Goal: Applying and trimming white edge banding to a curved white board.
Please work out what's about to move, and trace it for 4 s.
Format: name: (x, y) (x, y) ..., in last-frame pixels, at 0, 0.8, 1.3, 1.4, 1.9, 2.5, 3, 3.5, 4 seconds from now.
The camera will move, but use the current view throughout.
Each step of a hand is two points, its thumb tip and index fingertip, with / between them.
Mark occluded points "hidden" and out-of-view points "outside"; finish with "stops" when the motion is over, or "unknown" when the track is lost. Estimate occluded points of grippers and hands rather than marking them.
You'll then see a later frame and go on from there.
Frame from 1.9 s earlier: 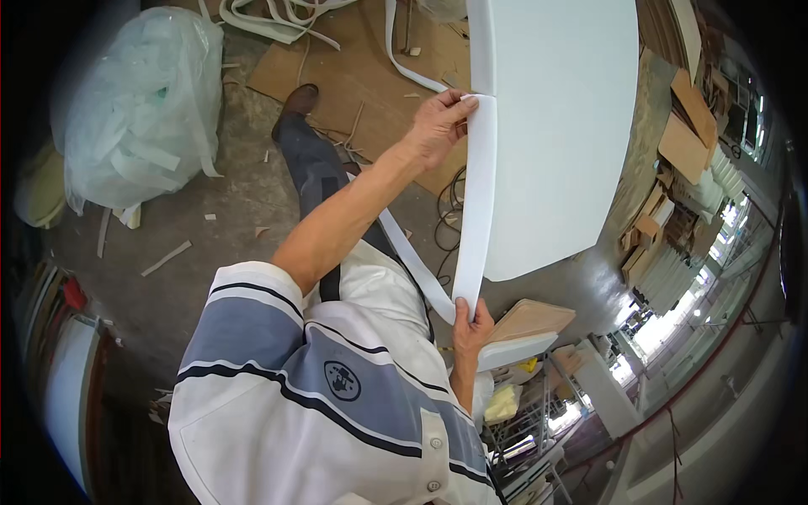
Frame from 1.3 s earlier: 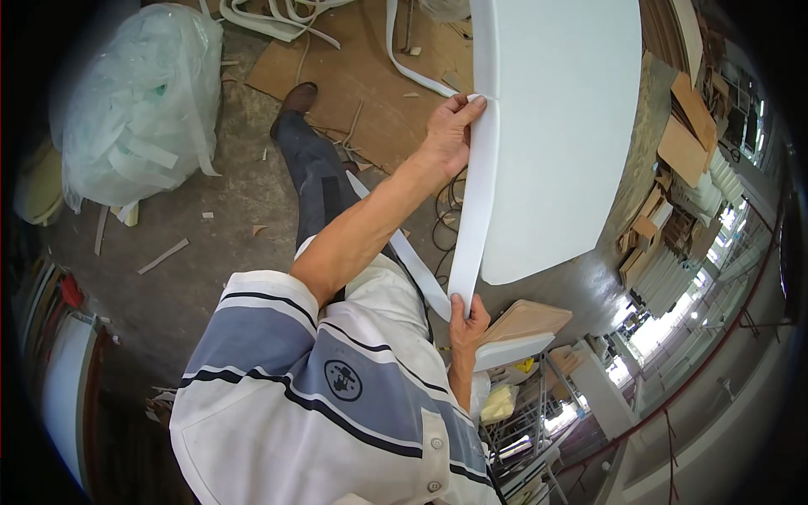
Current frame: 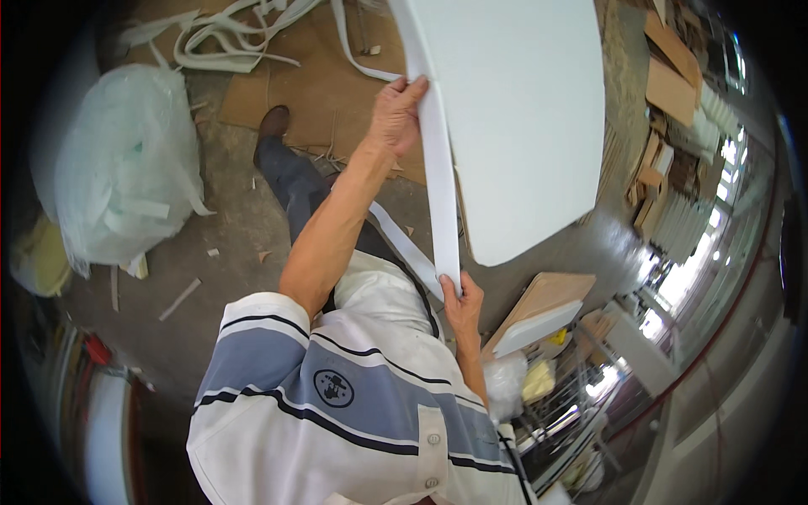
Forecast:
white edge banding strip: (443, 215) (434, 211) (438, 213) (444, 216) (453, 229) (458, 236) (455, 234) (465, 239) (470, 243)
left hand: (424, 78)/(428, 76) (412, 103)/(468, 95) (424, 120)/(474, 114) (423, 121)/(470, 113) (427, 134)/(479, 129) (432, 139)/(481, 136) (434, 146)/(479, 139) (442, 169)/(482, 168) (456, 209)/(493, 206)
right hand: (447, 276)/(452, 283) (432, 261)/(438, 267) (435, 261)/(439, 264) (445, 263)/(446, 266) (454, 270)/(456, 274) (453, 277)/(457, 281) (454, 268)/(457, 272) (469, 269)/(471, 274) (474, 260)/(475, 264)

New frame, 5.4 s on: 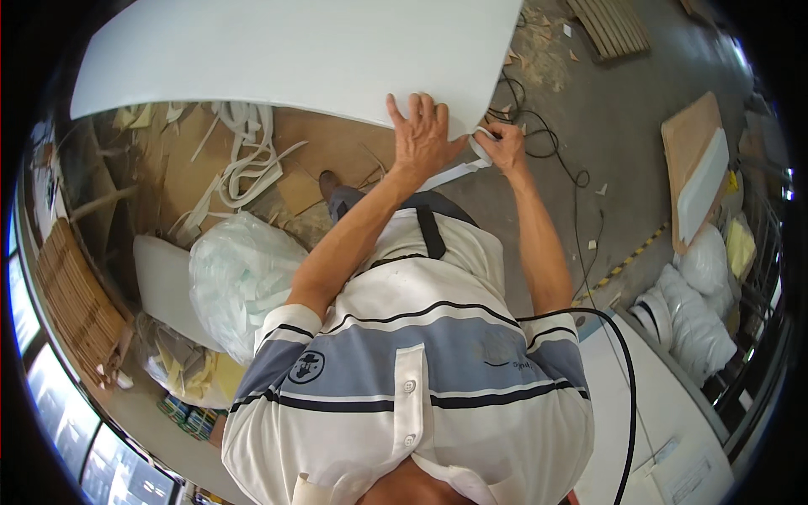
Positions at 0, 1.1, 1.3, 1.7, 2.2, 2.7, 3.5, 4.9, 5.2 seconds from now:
white edge banding strip: (477, 146) (444, 217) (455, 214) (446, 230) (421, 244) (408, 246) (373, 264) (353, 265) (325, 298)
left hand: (465, 139)/(439, 112) (297, 140)/(262, 151) (293, 131)/(257, 136) (270, 144)/(239, 140) (285, 198)/(261, 207) (312, 220)/(308, 206) (255, 266)/(258, 268) (259, 278)/(261, 261) (264, 282)/(267, 273)
right hand: (478, 133)/(484, 136) (486, 225)/(493, 210) (491, 220)/(496, 204) (495, 236)/(496, 218) (471, 259)/(475, 242) (470, 255)/(473, 237) (473, 256)/(480, 242) (439, 260)/(419, 236) (360, 311)/(334, 283)

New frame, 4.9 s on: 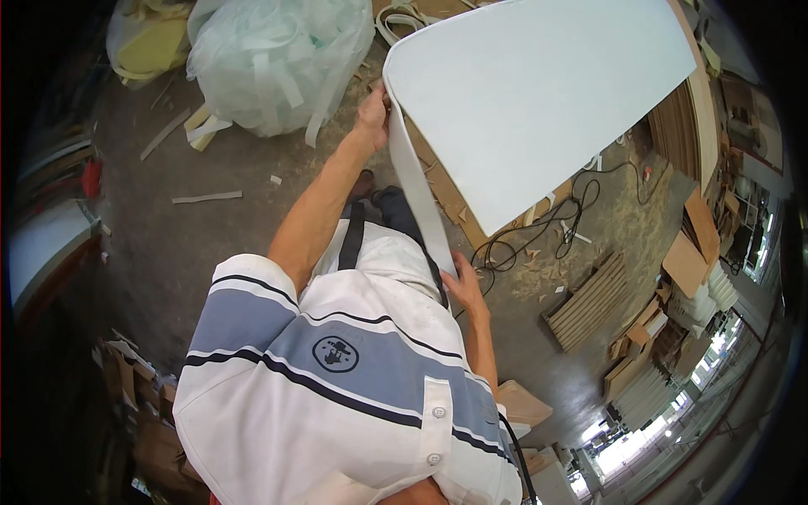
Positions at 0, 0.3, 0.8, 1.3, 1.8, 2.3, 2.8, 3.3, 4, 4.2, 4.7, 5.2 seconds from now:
white edge banding strip: (419, 196) (377, 171) (359, 147) (367, 147) (400, 161) (407, 166) (416, 176) (372, 175) (415, 183) (421, 188) (430, 190) (428, 172)
left hand: (380, 81)/(399, 84) (382, 91)/(389, 93) (363, 99)/(381, 76) (360, 79)/(372, 68) (388, 53)/(401, 45) (382, 63)/(410, 61) (367, 42)/(388, 40) (383, 97)/(375, 54) (375, 92)/(391, 59) (386, 89)/(419, 70) (380, 71)/(413, 48) (375, 52)/(407, 28)
right hand: (439, 273)/(450, 248) (386, 221)/(391, 178) (381, 182)/(376, 151) (362, 198)/(367, 196) (396, 209)/(401, 207) (403, 214)/(407, 209) (427, 240)/(432, 234) (385, 244)/(386, 238) (430, 253)/(433, 250) (433, 253)/(438, 250) (452, 258)/(460, 261) (453, 247)/(460, 253)

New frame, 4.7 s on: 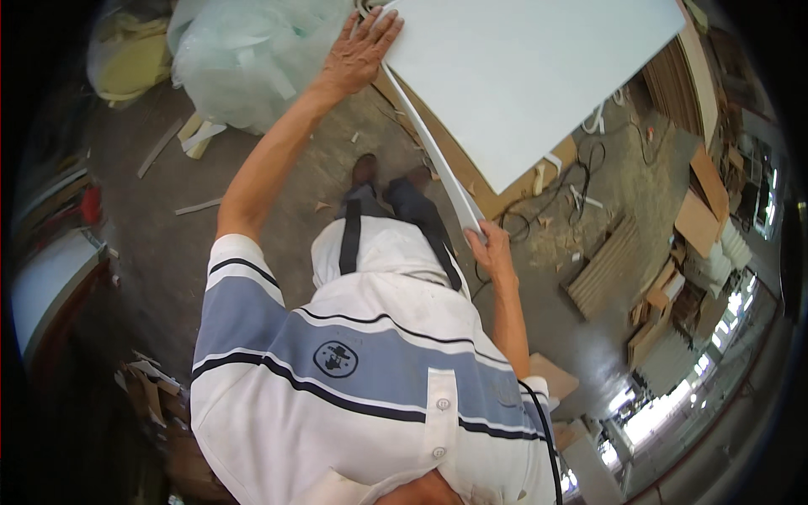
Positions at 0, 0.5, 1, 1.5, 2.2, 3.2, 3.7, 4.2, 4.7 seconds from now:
white edge banding strip: (439, 162) (437, 143) (441, 142) (448, 157) (454, 169) (452, 151) (455, 165) (457, 159) (455, 176)
left hand: (374, 47)/(405, 20) (366, 29)/(396, 1) (378, 30)/(397, 1) (382, 45)/(419, 20) (390, 46)/(410, 18) (410, 29)/(358, 32) (411, 75)/(373, 83) (417, 51)/(366, 54) (383, 0)/outside
right hand: (469, 231)/(477, 234) (468, 219)/(477, 225) (466, 203)/(472, 206) (467, 203)/(473, 206) (473, 202)/(482, 208) (470, 176)/(474, 177) (466, 167)/(472, 169) (476, 173)/(480, 175) (478, 203)/(482, 189)

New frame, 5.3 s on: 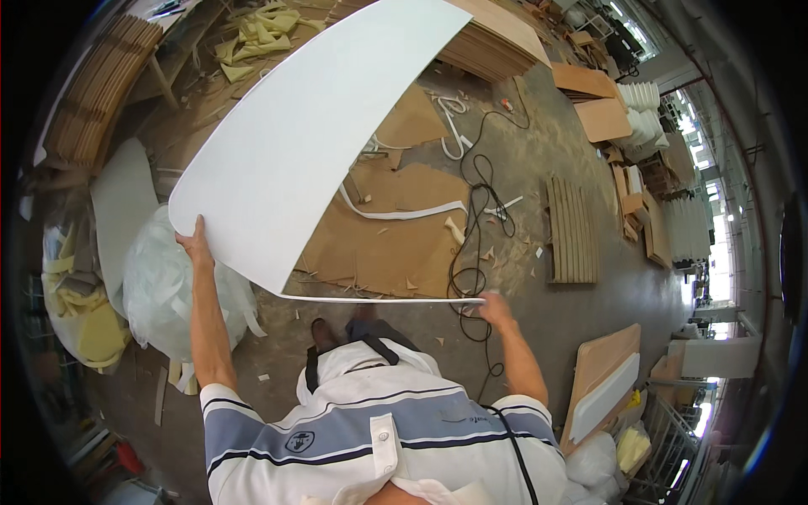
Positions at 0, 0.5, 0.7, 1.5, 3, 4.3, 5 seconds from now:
white edge banding strip: (385, 300) (413, 292) (432, 264) (455, 179) (455, 179) (455, 179) (466, 86)
left hand: (199, 215)/(179, 224) (210, 240)/(197, 246) (216, 258)/(204, 272) (328, 312)/(326, 338) (362, 64)/(354, 67) (343, 52)/(354, 55) (467, 39)/(475, 36)
right hand: (475, 308)/(476, 298) (526, 260)/(528, 255) (520, 227)/(525, 228) (504, 111)/(503, 117) (383, 22)/(383, 24) (180, 39)/(175, 44) (402, 14)/(406, 19)

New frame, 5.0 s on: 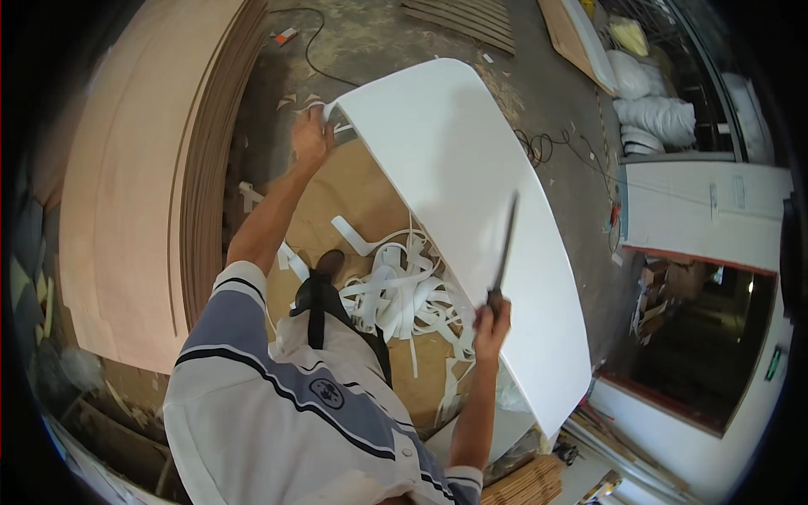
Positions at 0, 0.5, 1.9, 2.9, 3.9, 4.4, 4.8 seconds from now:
curved white board: (486, 208) (486, 208) (486, 208) (509, 278) (501, 275) (574, 285) (554, 251)
white edge banding strip: (328, 111) (344, 159) (385, 295) hidden hidden hidden hidden
long knife with dark handle: (504, 259) (335, 101) (528, 366) (582, 287) (646, 298) (683, 304) (653, 312)
left hand: (333, 125)/(319, 105) (313, 120)/(310, 117) (382, 309)/(381, 303) (447, 288)/(442, 306) (455, 293)/(448, 285) (514, 245)/(508, 236) (494, 224)/(494, 222)
right hand: (487, 308)/(489, 297) (351, 136)/(362, 134) (494, 380)/(492, 382) (560, 301)/(562, 310) (550, 279)/(559, 267) (649, 311)/(660, 310) (626, 312)/(649, 310)

